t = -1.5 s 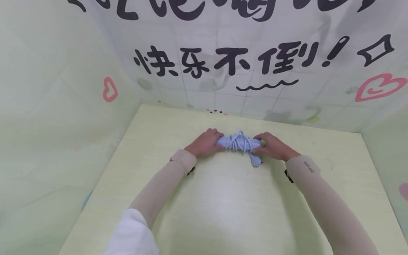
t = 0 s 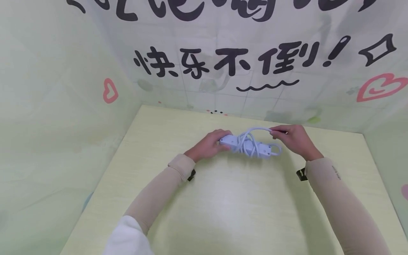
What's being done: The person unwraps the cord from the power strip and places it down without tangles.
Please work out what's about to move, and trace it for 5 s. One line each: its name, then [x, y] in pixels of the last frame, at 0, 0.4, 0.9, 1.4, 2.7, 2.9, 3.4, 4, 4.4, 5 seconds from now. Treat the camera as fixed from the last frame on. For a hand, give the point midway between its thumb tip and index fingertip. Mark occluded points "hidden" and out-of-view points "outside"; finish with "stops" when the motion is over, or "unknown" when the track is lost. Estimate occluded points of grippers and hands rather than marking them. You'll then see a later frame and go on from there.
light blue power strip with cord: [245, 146] [248, 142] [243, 125] [243, 121] [249, 130] [248, 131] [251, 132] [251, 136] [252, 140] [254, 136]
left hand: [226, 142] [228, 140] [221, 125] [222, 123] [227, 129] [226, 129] [229, 130] [230, 125] [234, 131] [240, 131]
right hand: [264, 132] [256, 129] [248, 165] [273, 156] [267, 152] [276, 136] [263, 135] [261, 138] [260, 142] [261, 139]

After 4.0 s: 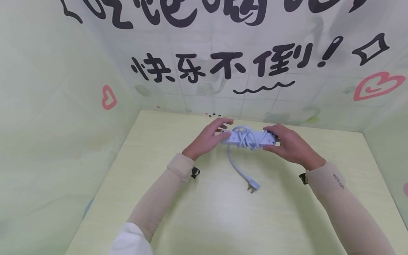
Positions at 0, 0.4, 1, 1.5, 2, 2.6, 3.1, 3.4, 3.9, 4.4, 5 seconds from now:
light blue power strip with cord: [249, 138] [249, 142] [251, 138] [259, 122] [260, 119] [254, 135] [250, 147] [254, 145] [265, 132] [267, 128] [265, 134]
left hand: [227, 128] [232, 133] [237, 133] [241, 151] [235, 157] [221, 136] [216, 124] [222, 128] [228, 157] [213, 167] [207, 159]
right hand: [258, 140] [258, 144] [259, 140] [268, 130] [271, 127] [267, 136] [261, 151] [263, 149] [272, 139] [275, 137] [275, 141]

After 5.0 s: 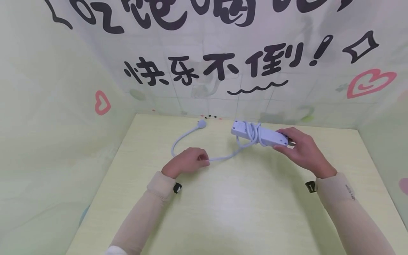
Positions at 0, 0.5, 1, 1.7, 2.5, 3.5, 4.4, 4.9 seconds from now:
light blue power strip with cord: [259, 135] [256, 138] [253, 138] [249, 159] [265, 136] [262, 138] [272, 139] [268, 139]
left hand: [203, 161] [223, 131] [242, 139] [233, 133] [227, 143] [229, 151] [215, 154] [214, 141]
right hand: [270, 141] [267, 143] [263, 143] [259, 160] [273, 143] [273, 144] [281, 145] [277, 145]

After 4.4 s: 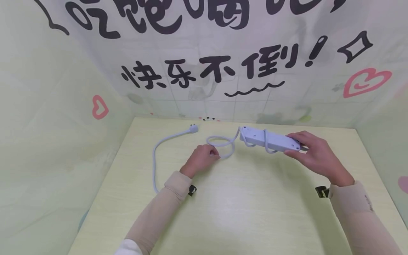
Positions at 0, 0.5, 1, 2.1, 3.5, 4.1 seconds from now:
light blue power strip with cord: [270, 140] [266, 140] [263, 144] [257, 153] [256, 141] [256, 172]
left hand: [213, 156] [212, 143] [232, 145] [224, 140] [234, 159] [227, 150]
right hand: [279, 146] [275, 145] [273, 149] [269, 157] [267, 147] [264, 169]

